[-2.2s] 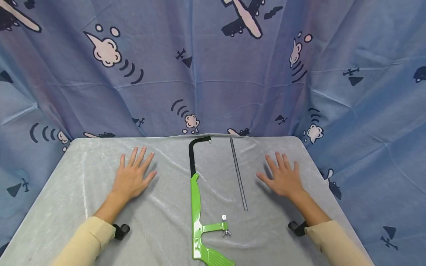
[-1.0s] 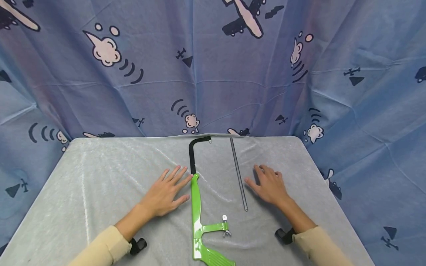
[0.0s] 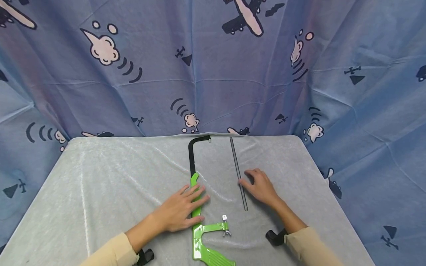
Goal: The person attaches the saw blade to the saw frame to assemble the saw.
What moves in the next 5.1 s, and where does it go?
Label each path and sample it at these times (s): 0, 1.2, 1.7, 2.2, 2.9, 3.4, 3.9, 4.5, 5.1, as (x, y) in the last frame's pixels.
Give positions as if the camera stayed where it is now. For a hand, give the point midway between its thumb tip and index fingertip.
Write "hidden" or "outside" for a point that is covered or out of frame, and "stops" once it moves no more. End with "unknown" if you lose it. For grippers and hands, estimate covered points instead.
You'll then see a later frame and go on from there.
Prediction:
metal hacksaw blade: (239, 174) (238, 173) (237, 173) (237, 173) (235, 174) (231, 174) (224, 176) (222, 177) (220, 177)
left hand: (214, 206) (223, 219) (223, 224) (223, 228) stops
right hand: (249, 176) (247, 178) (246, 178) (246, 178) (244, 177) (240, 177) (234, 180) (232, 180) (230, 181)

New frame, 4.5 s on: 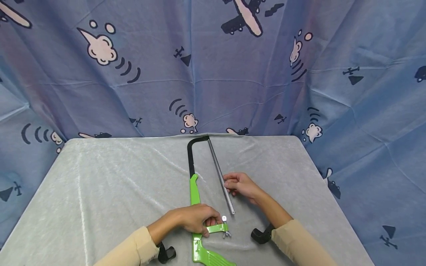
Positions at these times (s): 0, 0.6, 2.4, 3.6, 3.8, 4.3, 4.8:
right hand: (231, 181) (229, 182) (226, 185) (232, 197) (234, 205) (236, 219) (239, 229)

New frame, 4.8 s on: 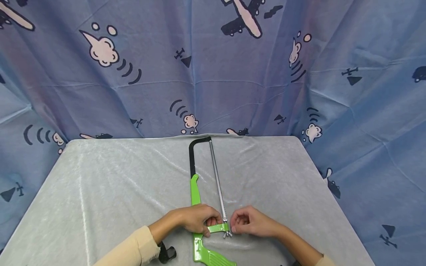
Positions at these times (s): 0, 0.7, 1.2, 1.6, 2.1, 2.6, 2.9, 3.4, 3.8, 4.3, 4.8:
right hand: (240, 229) (240, 238) stops

